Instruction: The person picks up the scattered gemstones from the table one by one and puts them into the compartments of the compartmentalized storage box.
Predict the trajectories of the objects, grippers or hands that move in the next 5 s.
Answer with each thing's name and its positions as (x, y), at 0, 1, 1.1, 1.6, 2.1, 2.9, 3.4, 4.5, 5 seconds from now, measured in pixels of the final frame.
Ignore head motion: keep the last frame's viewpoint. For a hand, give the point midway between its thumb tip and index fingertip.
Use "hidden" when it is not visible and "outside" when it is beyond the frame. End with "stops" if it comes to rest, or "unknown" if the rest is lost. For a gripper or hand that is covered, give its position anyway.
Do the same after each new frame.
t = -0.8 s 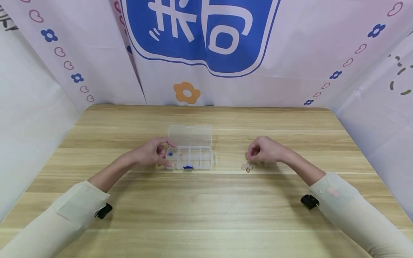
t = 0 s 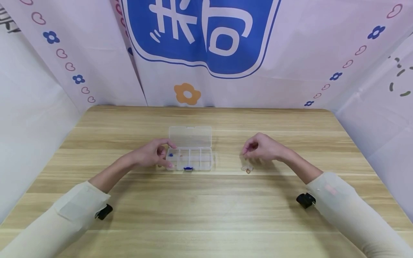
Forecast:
small pale gemstone: (243, 156) (238, 154) (237, 154) (234, 154) (231, 154) (227, 154) (223, 154) (212, 152) (202, 153)
right hand: (239, 156) (233, 155) (233, 155) (229, 155) (227, 155) (223, 154) (219, 154) (208, 152) (198, 154)

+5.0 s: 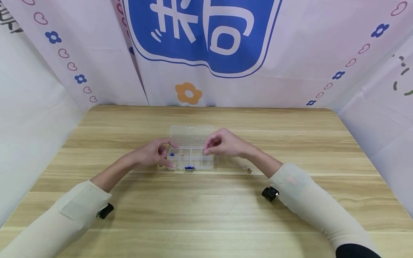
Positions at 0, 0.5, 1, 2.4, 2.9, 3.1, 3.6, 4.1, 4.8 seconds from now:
small pale gemstone: (203, 153) (196, 154) (190, 156) hidden hidden hidden hidden hidden hidden
right hand: (199, 153) (192, 155) (186, 155) (211, 152) (225, 155) (230, 156) (239, 160) (242, 164) (242, 165)

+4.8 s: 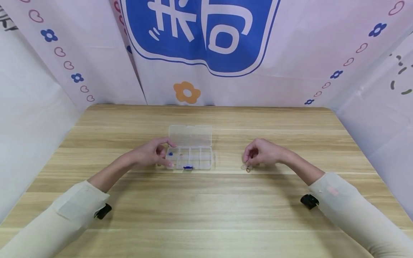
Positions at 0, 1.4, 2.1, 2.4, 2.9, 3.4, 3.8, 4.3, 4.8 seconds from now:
small clear gemstone: (245, 162) (238, 153) (231, 151) (226, 150) (218, 148) (212, 147) (207, 147) (201, 148) (196, 148)
right hand: (241, 164) (234, 155) (226, 152) (221, 151) (214, 149) (208, 148) (202, 149) (196, 149) (192, 148)

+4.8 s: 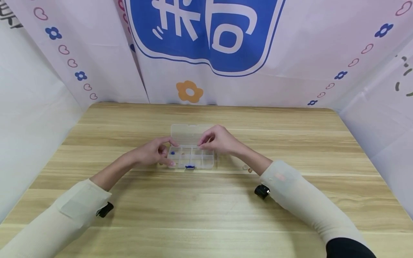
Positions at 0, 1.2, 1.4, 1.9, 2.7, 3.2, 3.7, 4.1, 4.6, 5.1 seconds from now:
small white gemstone: (253, 167) (253, 167) (253, 167) (253, 167) (253, 167) (252, 167) (252, 167) (252, 163) (252, 160) (248, 156)
right hand: (194, 147) (224, 148) (228, 151) (242, 159) (248, 167) (247, 168) (247, 167) (247, 163) (247, 160) (243, 156)

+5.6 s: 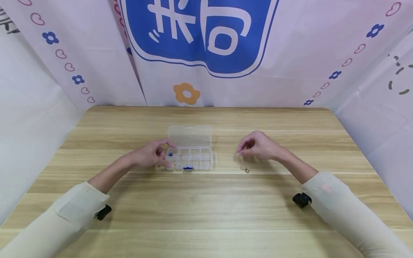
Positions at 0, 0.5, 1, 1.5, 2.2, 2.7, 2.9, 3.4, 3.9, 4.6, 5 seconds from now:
small white gemstone: (238, 154) (230, 154) (224, 152) (217, 152) (206, 153) (199, 155) (198, 156) hidden hidden hidden hidden
right hand: (233, 155) (224, 153) (219, 152) (212, 152) (201, 153) (194, 155) (193, 156) (193, 155) (209, 154) (229, 157) (234, 161)

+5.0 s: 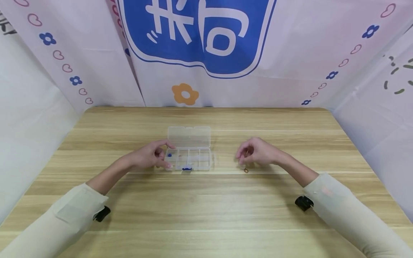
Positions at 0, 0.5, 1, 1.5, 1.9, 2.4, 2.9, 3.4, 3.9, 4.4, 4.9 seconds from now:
translucent oval gemstone: (241, 167) (241, 167) (240, 165) (237, 159) (236, 156) (235, 153) (230, 151) (227, 149) (221, 146) (213, 147) (208, 147)
right hand: (233, 162) (234, 166) (235, 166) (233, 159) (232, 155) (231, 152) (226, 150) (222, 148) (216, 146) (208, 147) (203, 147)

